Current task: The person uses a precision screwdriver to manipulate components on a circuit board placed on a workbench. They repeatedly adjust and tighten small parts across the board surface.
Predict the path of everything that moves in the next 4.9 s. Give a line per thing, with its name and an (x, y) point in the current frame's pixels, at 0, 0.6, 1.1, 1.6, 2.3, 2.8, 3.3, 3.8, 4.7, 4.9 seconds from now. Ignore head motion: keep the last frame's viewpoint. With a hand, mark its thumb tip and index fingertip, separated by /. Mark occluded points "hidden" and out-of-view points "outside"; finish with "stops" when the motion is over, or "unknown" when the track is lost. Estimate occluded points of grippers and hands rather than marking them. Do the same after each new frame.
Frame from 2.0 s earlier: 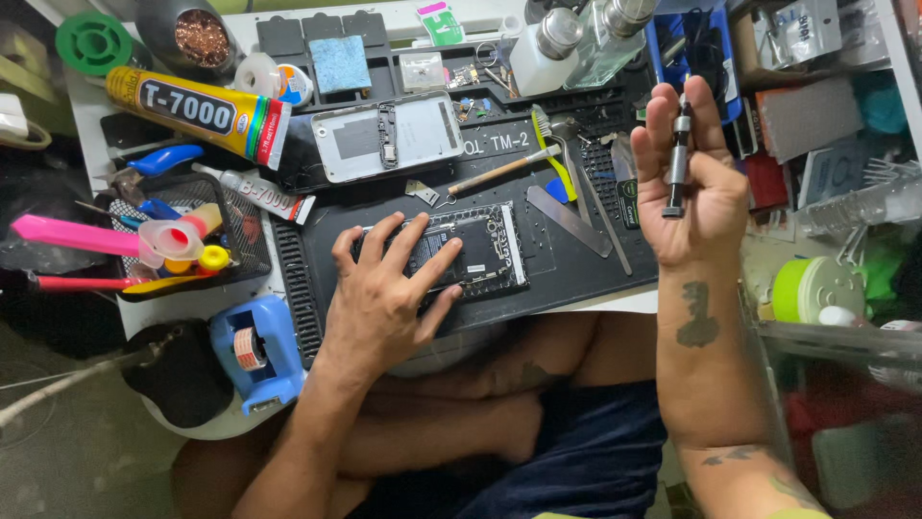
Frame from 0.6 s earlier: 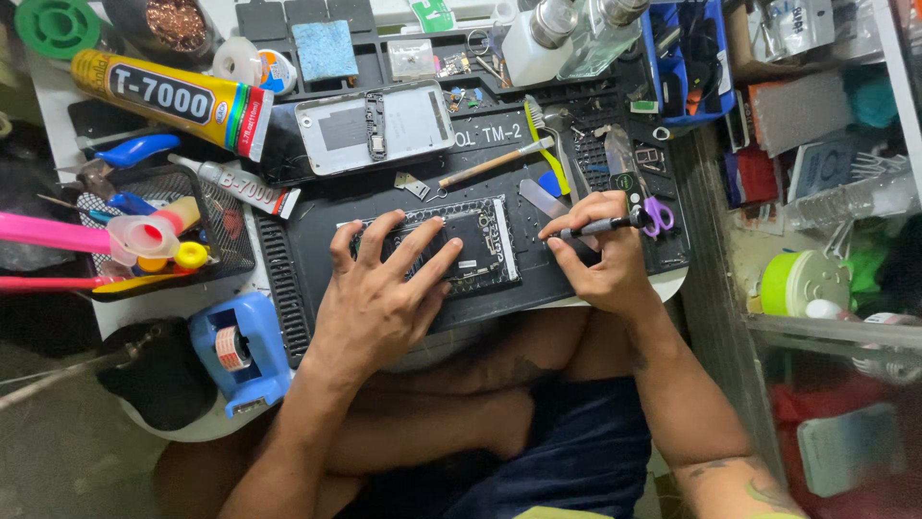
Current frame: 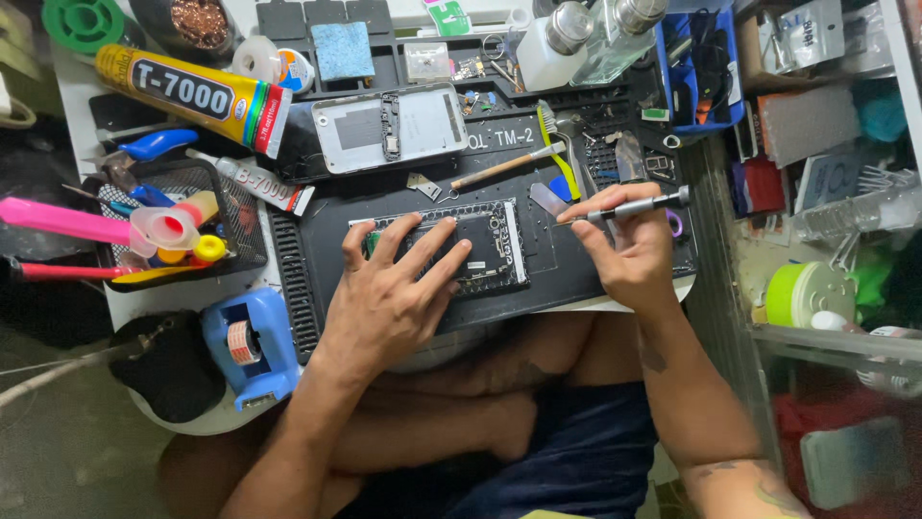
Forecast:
silver and black precision screwdriver: (628, 209) (520, 181) (509, 188) (511, 186) (513, 181) (511, 184) (511, 191) (510, 190) (504, 195) (500, 198)
left hand: (449, 281)/(468, 247) (445, 284)/(451, 232) (449, 282)/(450, 226) (448, 282)/(458, 229) stops
right hand: (578, 222)/(607, 207) (478, 205)/(505, 180) (472, 211)/(499, 189) (474, 210)/(500, 187) (471, 207)/(498, 183) (471, 207)/(496, 185) (476, 209)/(502, 190) (473, 210)/(500, 191) (465, 213)/(490, 193) (465, 213)/(479, 204)

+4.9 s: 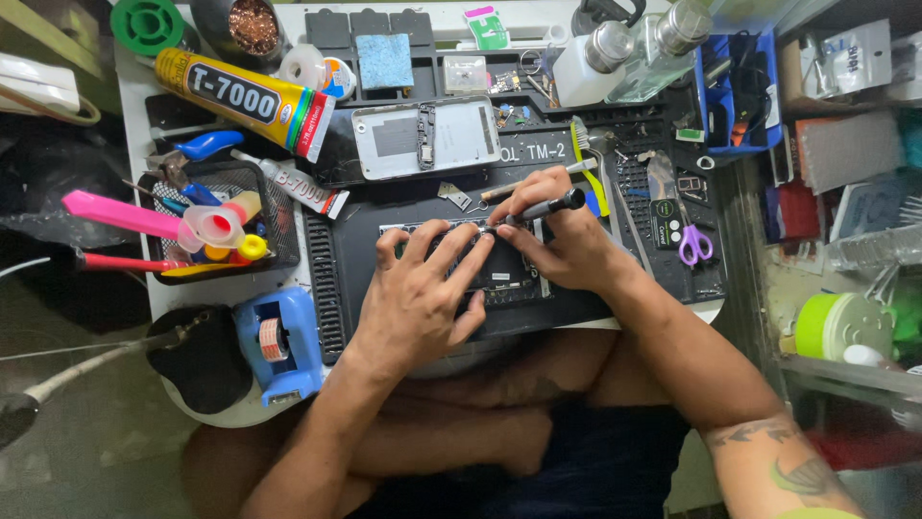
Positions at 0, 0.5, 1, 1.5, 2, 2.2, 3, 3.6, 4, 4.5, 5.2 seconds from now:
silver and black precision screwdriver: (534, 212) (523, 215) (518, 204) (532, 193) (514, 198) (513, 201) (516, 202) (519, 201) (511, 202) stops
left hand: (478, 292)/(491, 238) (479, 294)/(490, 241) (479, 294)/(490, 241) (478, 294)/(488, 241) (476, 293)/(490, 242) (477, 295)/(491, 243) (476, 295)/(498, 255) stops
right hand: (498, 225)/(513, 217) (499, 227)/(539, 144) (499, 228)/(533, 157) (514, 205)/(522, 169) (493, 213)/(525, 194) (488, 210)/(531, 193) (512, 220)/(514, 190) (491, 210)/(523, 190) (498, 219)/(515, 198) (499, 217)/(509, 196) (506, 225)/(504, 196)

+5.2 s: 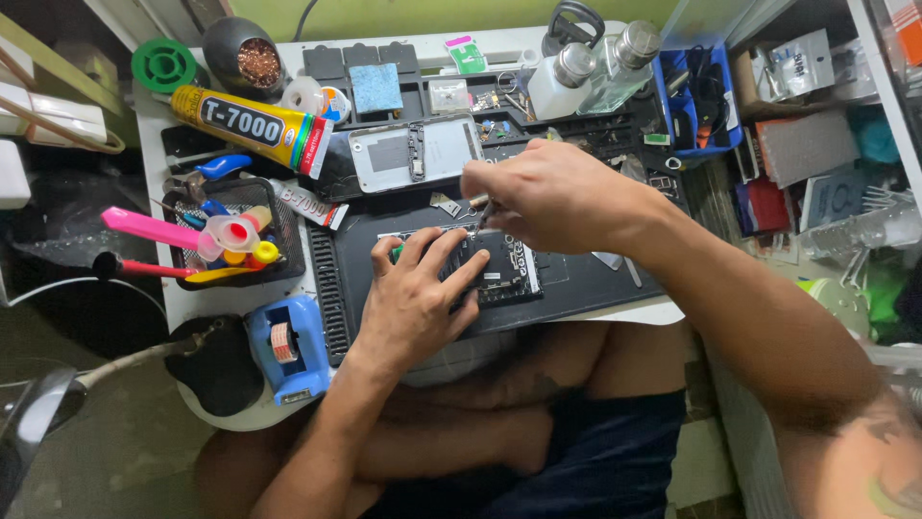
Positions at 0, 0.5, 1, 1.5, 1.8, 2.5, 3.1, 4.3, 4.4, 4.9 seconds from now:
silver and black precision screwdriver: (490, 206) (490, 206) (493, 207) (504, 197) (607, 213) (618, 249) (614, 229) (577, 209) stops
right hand: (491, 224)/(488, 199) (486, 222)/(489, 193) (493, 218)/(491, 204) (492, 222)/(477, 169) (578, 224)/(609, 164) (584, 253)/(651, 220) (582, 241)/(658, 198) (544, 219)/(603, 185) (546, 219)/(606, 185) (540, 217)/(596, 187)

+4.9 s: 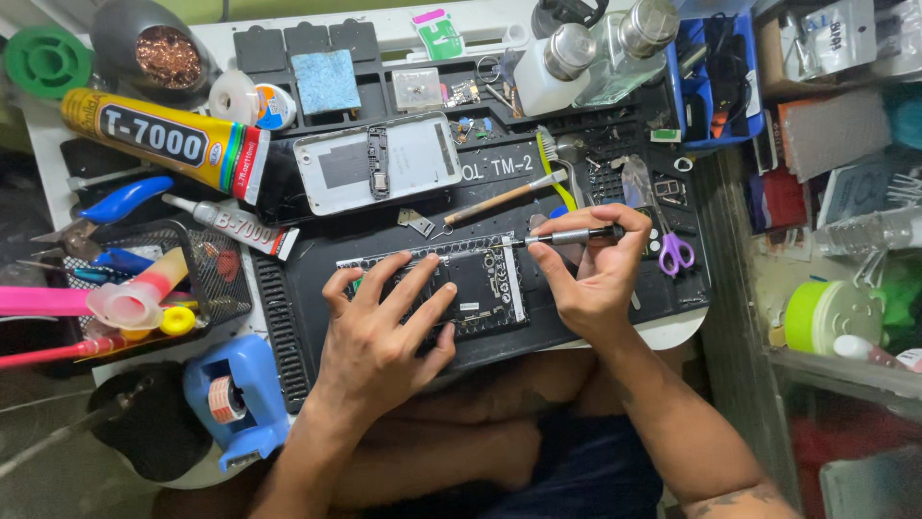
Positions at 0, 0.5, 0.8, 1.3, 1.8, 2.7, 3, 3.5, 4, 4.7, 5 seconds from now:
silver and black precision screwdriver: (568, 236) (564, 235) (566, 237) (570, 235) (568, 237) (570, 248) (564, 254) (560, 252) (559, 257) (555, 271) (555, 271)
left hand: (447, 321)/(454, 287) (447, 319)/(454, 289) (446, 318)/(453, 287) (445, 318)/(452, 288) (445, 319)/(451, 286) (444, 320)/(449, 280) (442, 321)/(446, 278) (443, 323)/(446, 279) (444, 326)/(448, 284) (439, 332)/(479, 289) (442, 334)/(483, 294)
right hand: (526, 246)/(593, 214) (525, 245)/(587, 211) (529, 244)/(592, 213) (532, 242)/(596, 213) (531, 242)/(596, 210) (538, 248)/(600, 208) (531, 258)/(589, 207) (524, 258)/(579, 205) (522, 263)/(578, 213) (524, 274)/(584, 224) (523, 272)/(582, 224)

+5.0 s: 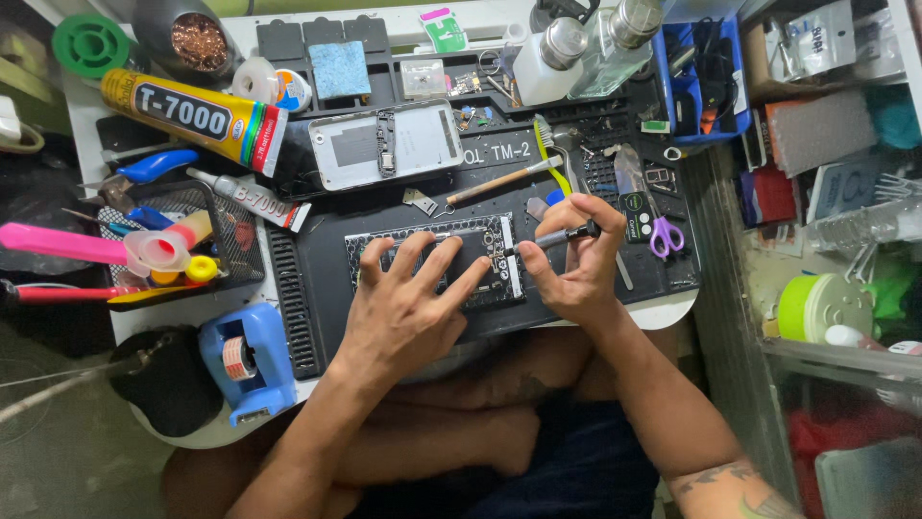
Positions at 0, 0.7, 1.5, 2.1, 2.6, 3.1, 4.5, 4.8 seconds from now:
silver and black precision screwdriver: (552, 239) (558, 238) (555, 239) (506, 248) (506, 234) (504, 235) (496, 234) (498, 241)
left hand: (446, 302)/(484, 262) (447, 302)/(483, 262) (447, 301)/(484, 264) (447, 297)/(440, 243) (449, 299)/(435, 243) (448, 299)/(436, 242) (447, 298)/(462, 273) (447, 298)/(462, 273)
right hand: (522, 242)/(576, 193) (528, 242)/(584, 196) (526, 245)/(580, 200) (493, 247)/(528, 257) (495, 244)/(532, 236) (484, 250)/(525, 239) (486, 249)/(495, 219) (497, 262)/(487, 234)

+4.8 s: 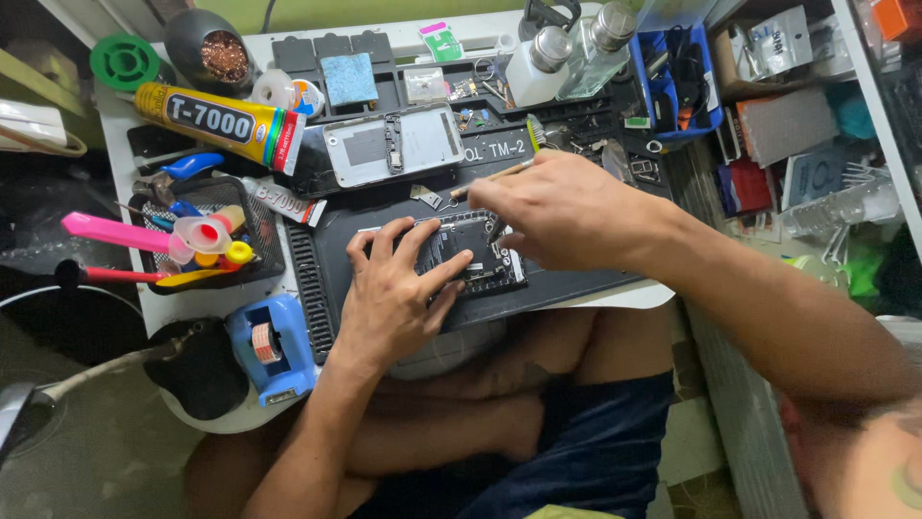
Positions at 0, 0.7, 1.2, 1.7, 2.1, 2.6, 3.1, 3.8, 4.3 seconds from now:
silver and black precision screwdriver: (501, 225) (513, 218) (506, 223) (510, 224) (515, 220) (586, 222) (588, 218) (500, 251) (502, 250)
left hand: (456, 283)/(469, 258) (456, 283)/(468, 257) (457, 282)/(470, 258) (458, 283)/(471, 259) (459, 283)/(472, 258) (458, 283)/(470, 257) (458, 284)/(467, 259) (442, 257)/(442, 256) (441, 257)/(444, 255)
right hand: (501, 244)/(491, 218) (498, 237)/(510, 209) (503, 245)/(482, 197) (510, 239)/(514, 214) (507, 232)/(512, 216) (580, 227)/(590, 221) (584, 221)/(596, 218) (509, 249)/(523, 247) (510, 248)/(525, 246)

